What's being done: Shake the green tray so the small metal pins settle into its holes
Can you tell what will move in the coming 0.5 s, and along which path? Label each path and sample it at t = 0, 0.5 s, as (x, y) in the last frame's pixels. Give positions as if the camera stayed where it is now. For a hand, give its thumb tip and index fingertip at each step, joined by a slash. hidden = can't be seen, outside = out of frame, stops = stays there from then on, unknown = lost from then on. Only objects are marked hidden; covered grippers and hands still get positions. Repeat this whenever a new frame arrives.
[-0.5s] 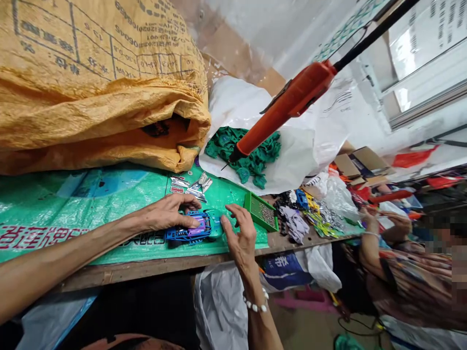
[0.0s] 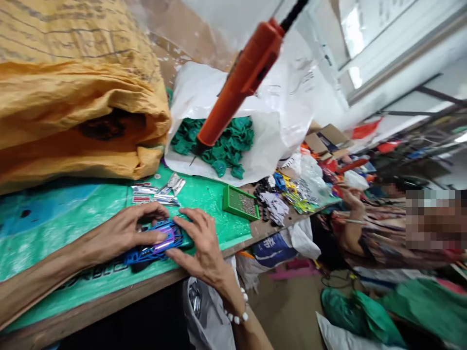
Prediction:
right hand: (168, 252)/(173, 218) (236, 234)/(234, 227)

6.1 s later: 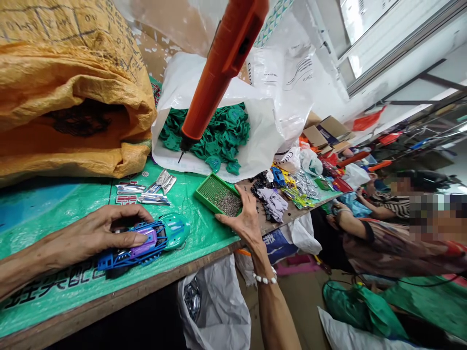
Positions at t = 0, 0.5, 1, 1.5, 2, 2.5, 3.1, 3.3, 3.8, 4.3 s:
green tray of metal pins: (219, 197) (214, 200) (212, 202) (208, 200) stops
right hand: (216, 217)/(233, 186) (214, 216)/(231, 190) (210, 216)/(229, 192) (207, 219)/(222, 191) (209, 222)/(226, 190) (215, 219)/(232, 188) (151, 251)/(160, 213) (152, 252)/(162, 215) (171, 235)/(180, 201) (190, 85)/(210, 72)

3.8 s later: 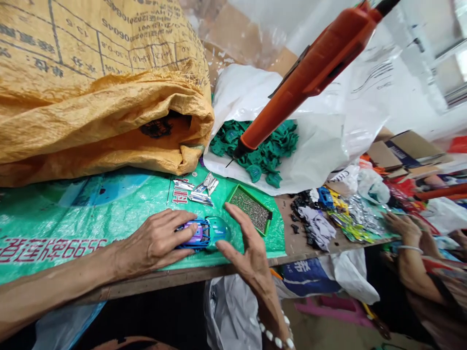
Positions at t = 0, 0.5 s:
right hand: (220, 233)/(229, 204) (272, 102)/(284, 87)

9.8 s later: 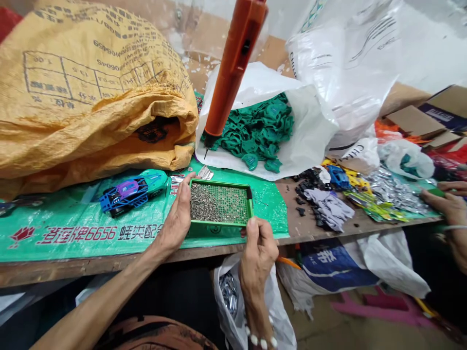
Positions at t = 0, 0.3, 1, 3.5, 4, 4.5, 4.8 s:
green tray of metal pins: (220, 204) (213, 213) (209, 217) (211, 204) (208, 212) (207, 218) (210, 207)
right hand: (253, 229)/(245, 232) (249, 221)/(242, 235) (241, 222)/(236, 237) (247, 219)/(241, 233) (243, 223)/(239, 241) stops

